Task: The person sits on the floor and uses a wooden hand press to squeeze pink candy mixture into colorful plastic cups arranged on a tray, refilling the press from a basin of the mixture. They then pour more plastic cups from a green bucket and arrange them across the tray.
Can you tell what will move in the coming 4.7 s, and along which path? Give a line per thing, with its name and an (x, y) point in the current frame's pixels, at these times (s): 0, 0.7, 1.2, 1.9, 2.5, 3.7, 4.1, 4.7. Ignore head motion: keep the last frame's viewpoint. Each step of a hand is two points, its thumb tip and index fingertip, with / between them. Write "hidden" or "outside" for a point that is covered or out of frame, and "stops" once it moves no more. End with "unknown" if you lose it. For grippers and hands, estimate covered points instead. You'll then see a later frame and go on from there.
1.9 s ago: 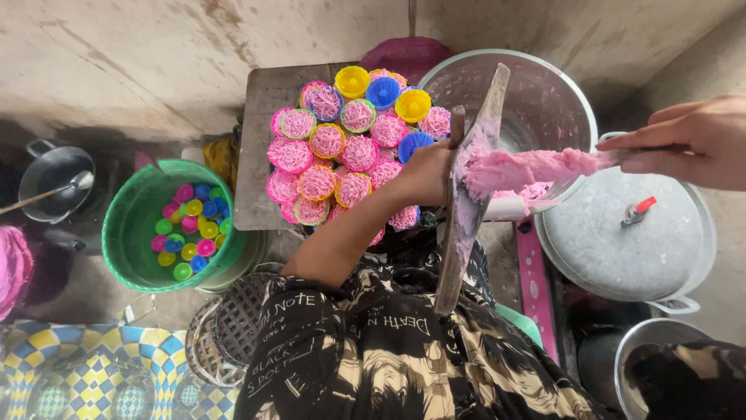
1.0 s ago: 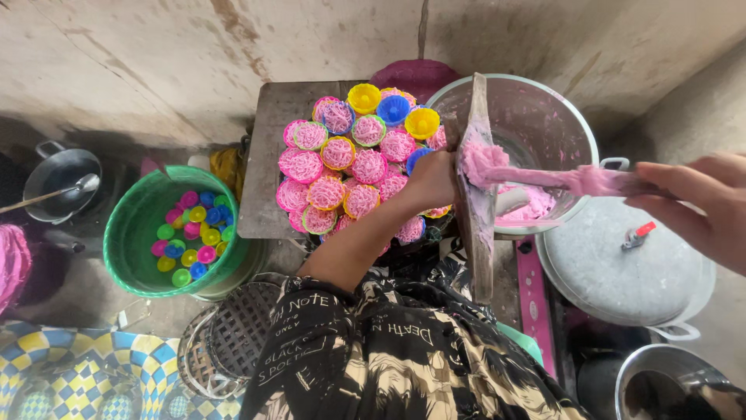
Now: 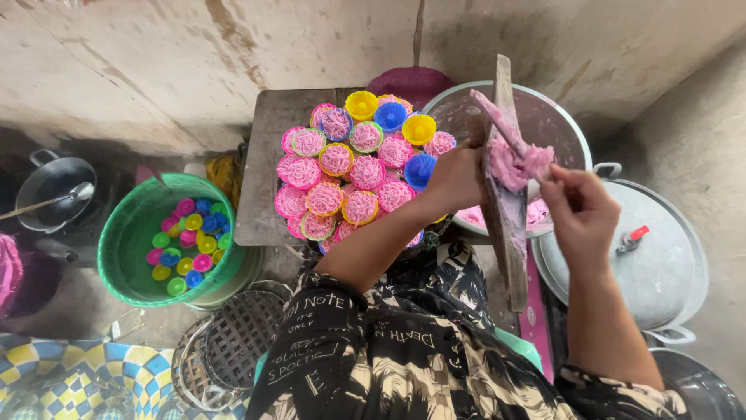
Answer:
wooden press half with metal barrel: (507, 181) (471, 160) (465, 160) (375, 125) (359, 182) (335, 104) (372, 98) (358, 94)
wooden press half with white plunger: (480, 210) (493, 228) (478, 220) (442, 205) (471, 189) (416, 78) (420, 50) (385, 68)
wooden-handled spatula: (536, 161) (543, 178) (548, 172) (533, 215) (526, 226) stops
left hand: (493, 174)/(489, 158) (465, 159)/(463, 150) (458, 164)/(456, 150) (405, 159)/(410, 141) (373, 200)/(385, 163) (283, 79)/(312, 1) outside outside/(281, 23)
right hand: (546, 186)/(553, 177) (551, 193)/(562, 184) (555, 189)/(569, 178) (517, 206)/(519, 209) (515, 215)/(447, 204) (454, 170)/(392, 169) (469, 102)/(430, 137) (461, 116)/(455, 127)

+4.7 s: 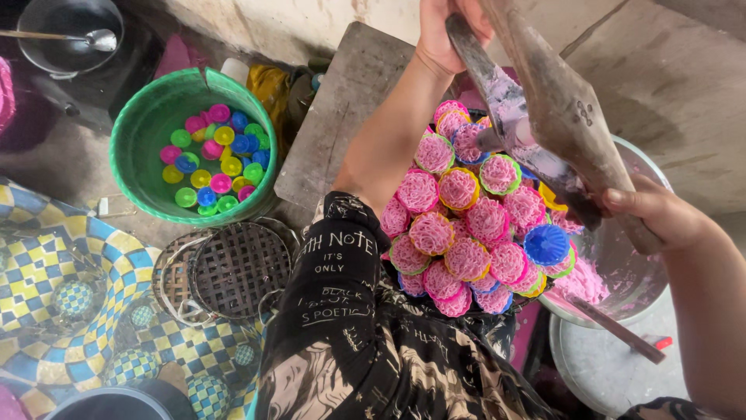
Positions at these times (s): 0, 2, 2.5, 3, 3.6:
wooden press half with metal barrel: (515, 126) (544, 98) (529, 88) (504, 97) (672, 145)
wooden press half with white plunger: (567, 114) (590, 100) (567, 93) (541, 104) (712, 156)
right hand: (611, 197)/(584, 192) (632, 151)/(609, 172) (603, 149)/(588, 162) (574, 163)/(558, 171) (707, 222)/(652, 221)

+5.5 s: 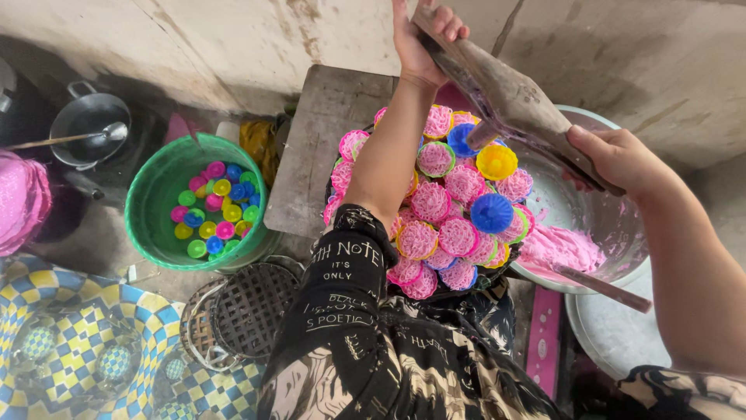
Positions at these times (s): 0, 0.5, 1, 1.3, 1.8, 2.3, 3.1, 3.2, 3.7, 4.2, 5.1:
wooden press half with metal barrel: (487, 117) (467, 123) (485, 118) (488, 113) (519, 100) (450, 122) (328, 233) (333, 232) (383, 238) (490, 304) (348, 230)
wooden press half with white plunger: (519, 103) (493, 105) (515, 100) (522, 97) (548, 89) (470, 92) (292, 222) (296, 219) (401, 215) (552, 283) (505, 246)
yellow plastic cup: (497, 162) (497, 162) (497, 162) (497, 162) (497, 162) (497, 162) (489, 164) (489, 163) (485, 175) stops
right hand: (572, 129)/(562, 160) (541, 138)/(540, 161) (562, 141)/(553, 164) (563, 141)/(549, 166) (574, 138)/(552, 159) (512, 150)/(496, 168) (481, 134)/(484, 129) (480, 134)/(483, 128) (478, 128)/(491, 98) (513, 295)/(534, 274) (553, 259)/(566, 254)

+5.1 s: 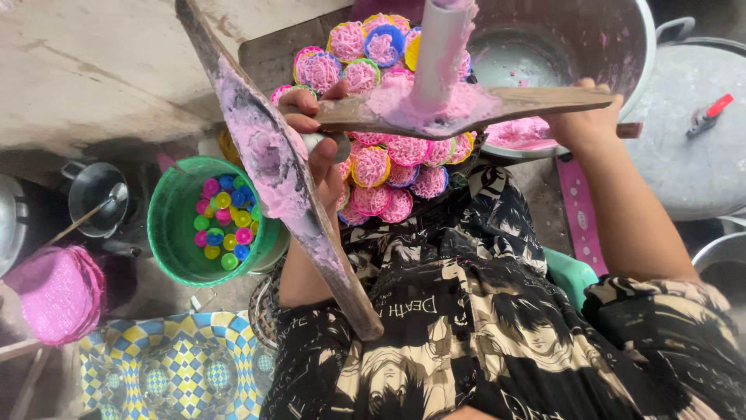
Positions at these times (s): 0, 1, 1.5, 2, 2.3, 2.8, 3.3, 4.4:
wooden press half with metal barrel: (270, 161) (309, 170) (328, 157) (482, 137) (496, 141) (482, 115) (505, 120) (496, 120)
wooden press half with white plunger: (434, 107) (466, 138) (457, 152) (520, 165) (476, 181) (511, 139) (491, 177) (523, 146)
wooden-handled spatula: (589, 131) (557, 134) (584, 93) (593, 116) (599, 90) (630, 91) (654, 114) (624, 103)
left hand: (336, 149)/(315, 128) (384, 166)/(361, 140) (391, 161)/(373, 137) (480, 137)/(476, 103) (486, 143)/(483, 120) (472, 117)/(464, 104) (496, 126)/(488, 106) (489, 121)/(479, 109)
right hand: (544, 115)/(557, 104) (529, 131)/(542, 127) (572, 99)/(596, 101) (623, 120)/(605, 104) (589, 94)/(591, 62) (686, 108)/(711, 63) (563, 122)/(589, 120) (669, 101)/(680, 71)

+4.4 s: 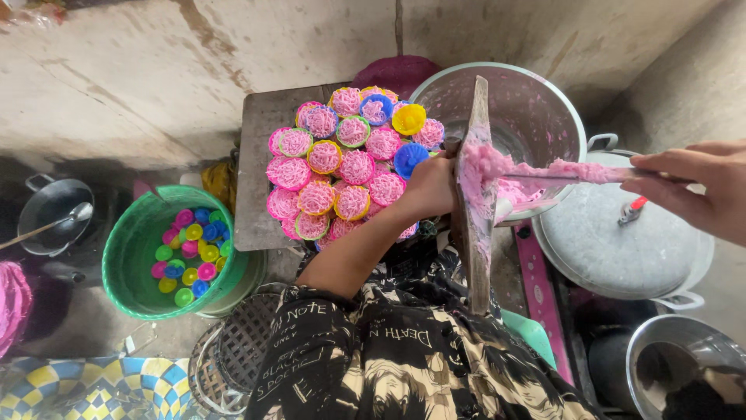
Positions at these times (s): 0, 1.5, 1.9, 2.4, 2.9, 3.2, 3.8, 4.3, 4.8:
wooden press half with metal barrel: (477, 187) (480, 187) (494, 168) (485, 166) (479, 167) (452, 158) (434, 150) (357, 123) (331, 152)
wooden press half with white plunger: (499, 212) (461, 242) (477, 205) (513, 201) (501, 214) (475, 222) (467, 228) (426, 229) (405, 254)
wooden-handled spatula: (589, 174) (596, 178) (555, 159) (559, 181) (548, 172) (546, 182) (542, 164) (524, 185) (499, 253)
left hand: (470, 186)/(462, 175) (464, 185)/(460, 173) (485, 162)/(481, 150) (476, 164)/(472, 154) (467, 168)/(465, 161) (448, 161)/(445, 144) (466, 163)/(474, 143) (383, 163)/(384, 147) (349, 191)/(351, 176)
right hand: (623, 181)/(630, 159) (566, 182)/(555, 165) (565, 178)/(571, 165) (557, 188)/(572, 182) (547, 179)/(561, 168) (551, 196)/(561, 181) (547, 178)/(553, 164) (531, 192)/(527, 179) (500, 265)/(500, 247)

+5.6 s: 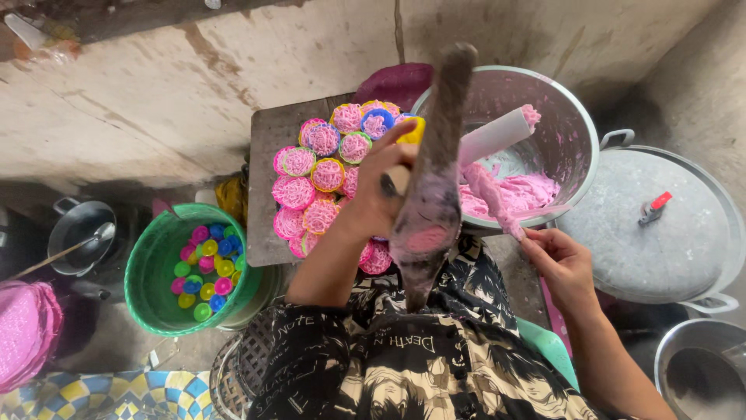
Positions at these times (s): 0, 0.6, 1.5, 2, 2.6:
wooden press half with metal barrel: (428, 224) (206, 243) (143, 229) (137, 180) (339, 175)
wooden press half with white plunger: (472, 149) (301, 141) (273, 151) (309, 165) (423, 119)
wooden-handled spatula: (513, 226) (540, 206) hidden hidden hidden
yellow plastic cup: (411, 129) (411, 129) (418, 130) (381, 123) (381, 123)
left hand: (434, 201)/(426, 167) (259, 181)/(233, 191) (217, 190)/(180, 188) (215, 172)/(189, 162) (357, 191)/(354, 144)
right hand: (527, 244)/(524, 235) (542, 208)/(543, 206) (443, 128)/(447, 120) (463, 120)/(386, 183) (420, 173)/(444, 72)

